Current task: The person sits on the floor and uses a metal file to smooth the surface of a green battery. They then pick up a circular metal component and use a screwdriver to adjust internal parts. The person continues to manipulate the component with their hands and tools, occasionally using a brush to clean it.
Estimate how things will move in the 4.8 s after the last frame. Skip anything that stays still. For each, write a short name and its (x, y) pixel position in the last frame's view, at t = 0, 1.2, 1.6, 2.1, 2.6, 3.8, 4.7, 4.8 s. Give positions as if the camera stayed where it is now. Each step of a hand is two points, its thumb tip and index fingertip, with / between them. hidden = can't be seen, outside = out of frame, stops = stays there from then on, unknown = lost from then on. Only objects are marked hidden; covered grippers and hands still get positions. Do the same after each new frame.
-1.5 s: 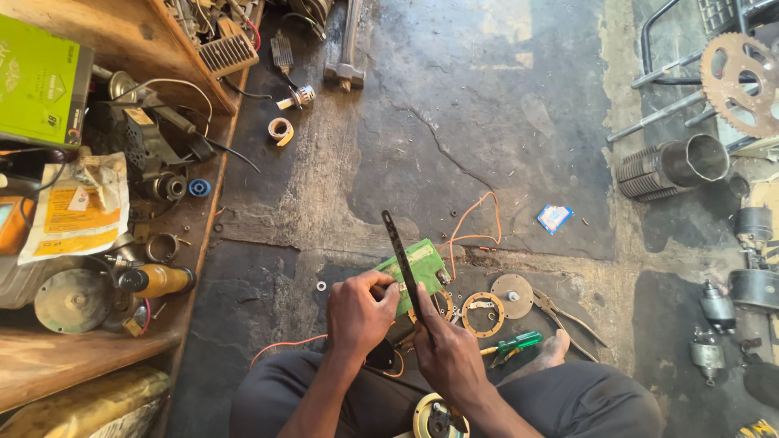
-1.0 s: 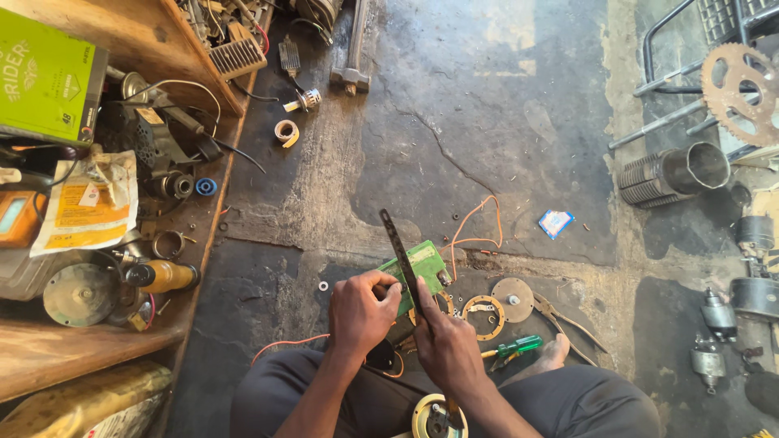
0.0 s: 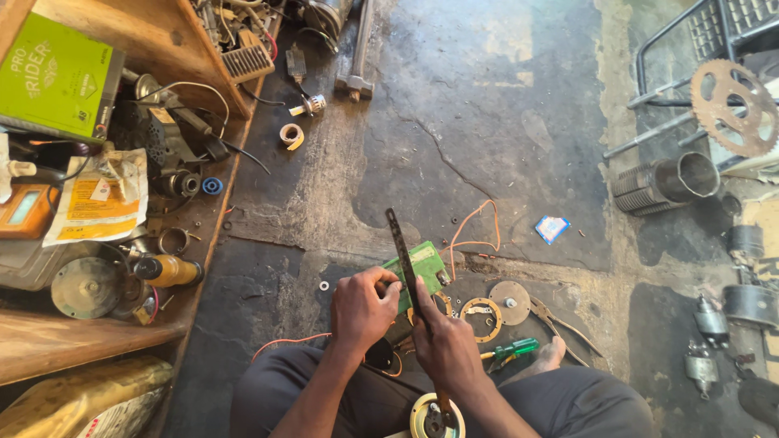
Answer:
flat metal file blade: (417, 309) (426, 313) (425, 310) (425, 315) (425, 323) (431, 328) (425, 325) (424, 321)
right hand: (417, 324)/(419, 278) (427, 327)/(434, 281) (425, 330)/(433, 282) (425, 334)/(433, 285) (424, 335)/(432, 288) (427, 337)/(439, 292) (423, 339)/(432, 288) (425, 337)/(429, 286)

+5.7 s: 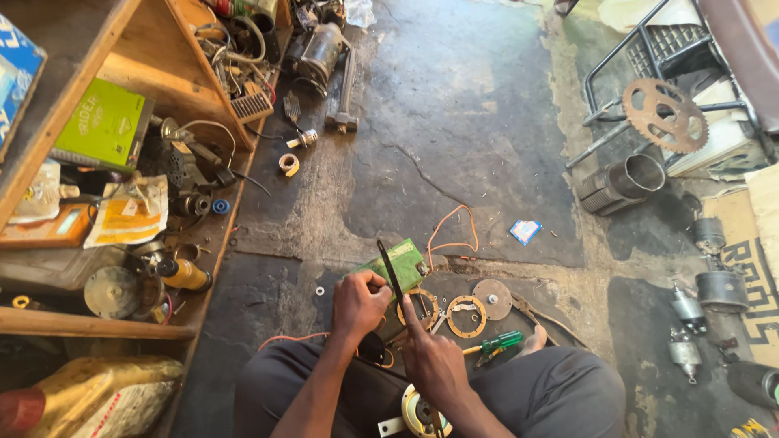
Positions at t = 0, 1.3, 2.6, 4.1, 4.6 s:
flat metal file blade: (410, 328) (408, 325) (414, 358) (444, 347) (484, 319)
right hand: (409, 342)/(409, 294) (405, 337)/(403, 288) (413, 361)/(410, 315) (435, 328)/(428, 316) (481, 318)/(498, 293)

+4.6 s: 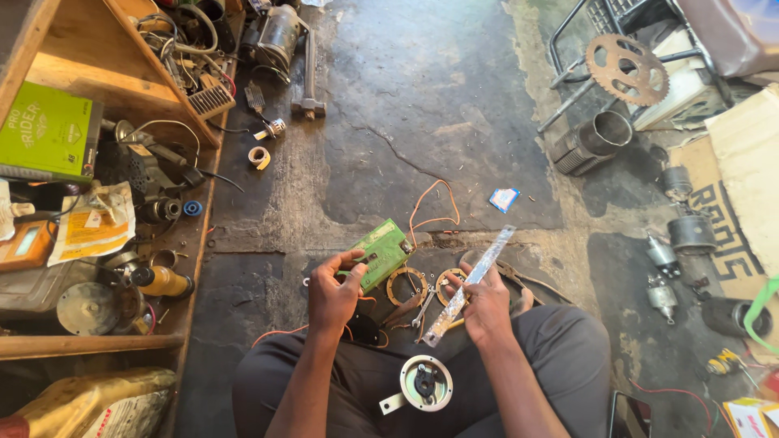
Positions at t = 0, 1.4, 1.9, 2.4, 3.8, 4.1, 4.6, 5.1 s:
flat metal file blade: (469, 286) (456, 296) hidden hidden (442, 275) stops
round metal horn housing: (426, 383) hidden hidden hidden (397, 380) (384, 360) (385, 338) (367, 322)
small metal contact piece: (364, 263) hidden hidden hidden (354, 326) (363, 320) (371, 321) (377, 317)
left hand: (361, 266)/(363, 254) (324, 287)/(330, 281) (305, 297)/(307, 293) (295, 279)/(296, 279) (348, 329)/(350, 321) (358, 322)/(360, 314) (380, 336)/(378, 335) (368, 326)/(369, 325)
right hand: (466, 285)/(481, 259) (454, 278)/(455, 272) (468, 261)/(469, 252) unknown

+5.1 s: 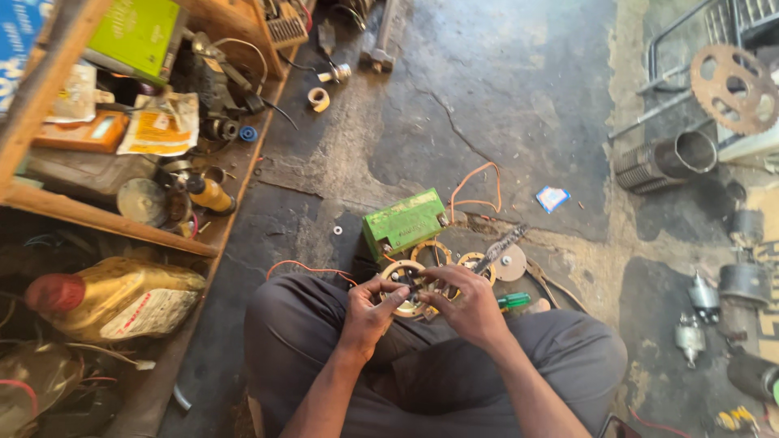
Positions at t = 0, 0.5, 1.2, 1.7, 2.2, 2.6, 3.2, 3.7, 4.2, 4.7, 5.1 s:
round metal horn housing: (405, 288) (398, 289) (404, 296) (402, 298) (402, 300) (403, 300) (399, 301) (386, 294) stops
small metal contact piece: (419, 286) (432, 275) (400, 285) hidden hidden hidden hidden hidden hidden hidden hidden
left hand: (405, 292)/(406, 292) (397, 306)/(392, 262) (400, 308)/(392, 278) (400, 292)/(389, 276) (404, 288)/(393, 276) (408, 291)/(393, 274) (398, 288)/(389, 276) (384, 281)/(375, 271) (383, 280)/(376, 271) (382, 279)/(377, 270) (375, 273)/(379, 271)
right hand: (418, 302)/(423, 270) (439, 276)/(434, 271) (409, 289)/(412, 280) (426, 272)/(428, 264) (428, 271)/(428, 262) (441, 262)/(437, 254) (465, 242)/(461, 234) (460, 252)/(461, 247) (451, 264)/(447, 254) (451, 264)/(449, 257) (447, 244)/(446, 239)

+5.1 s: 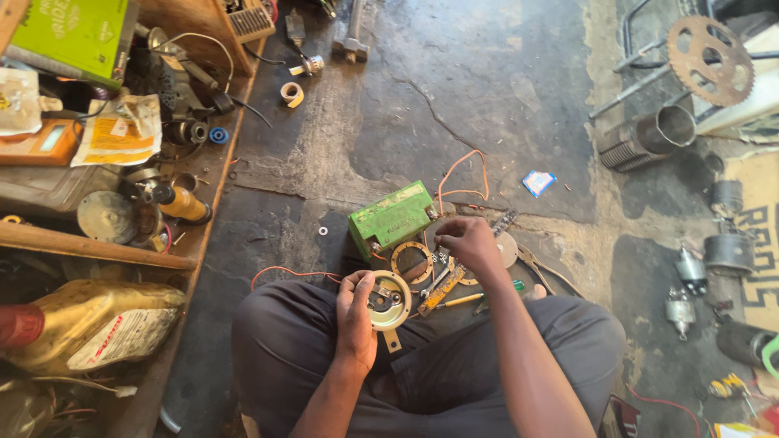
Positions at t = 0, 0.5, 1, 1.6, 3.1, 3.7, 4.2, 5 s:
small brown strip: (436, 241) (392, 286) (387, 285) (387, 287) (383, 287) (398, 268) (402, 263) (402, 264)
left hand: (366, 277)/(371, 274) (360, 272)/(379, 273) (360, 270)/(380, 273) (364, 273)/(376, 274) (365, 274)/(376, 271) (383, 282)/(377, 271) (386, 284)/(380, 273) (392, 291)/(379, 268)
right hand: (438, 240)/(436, 235) (397, 289)/(386, 261) (399, 287)/(389, 264) (395, 289)/(401, 273) (384, 292)/(391, 283) (401, 271)/(404, 264) (405, 265)/(407, 260) (404, 265)/(407, 253)

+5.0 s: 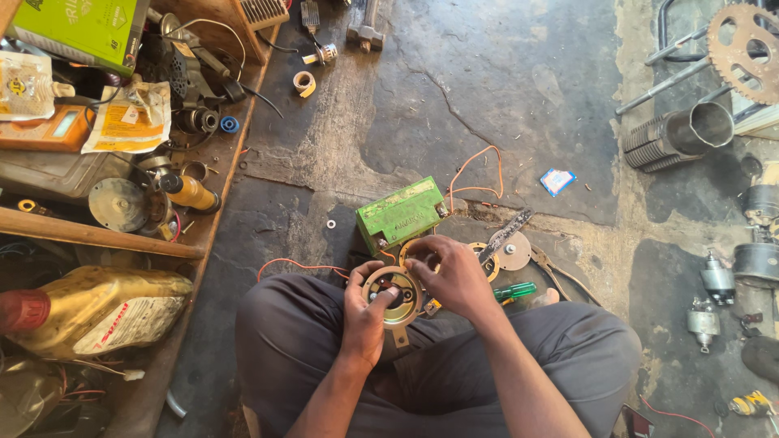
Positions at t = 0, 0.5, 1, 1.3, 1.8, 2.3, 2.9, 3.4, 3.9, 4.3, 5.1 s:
round metal horn housing: (392, 297) (398, 298) (399, 299) (398, 299) (397, 303) (397, 303) (394, 304) (384, 295) (363, 287) (358, 287) (366, 283)
small brown strip: (405, 262) (392, 284) (393, 286) (392, 286) (392, 289) (394, 290) (391, 290) (386, 288) (363, 279) (357, 278) (367, 275)
left hand: (394, 289)/(382, 265) (399, 301)/(377, 257) (398, 308)/(379, 260) (398, 308)/(380, 260) (390, 296)/(380, 263) (385, 288)/(381, 266) (381, 287)/(377, 268) (373, 280)/(369, 265) (343, 271)/(348, 258) (340, 272)/(344, 257) (352, 271)/(353, 255)
right hand: (406, 263)/(411, 251) (398, 288)/(385, 262) (398, 289)/(388, 273) (398, 292)/(383, 275) (394, 295)/(382, 278) (398, 294)/(380, 279) (395, 294)/(377, 274) (480, 223)/(481, 214) (485, 225)/(490, 219) (457, 257)/(463, 249) (395, 285)/(381, 267)

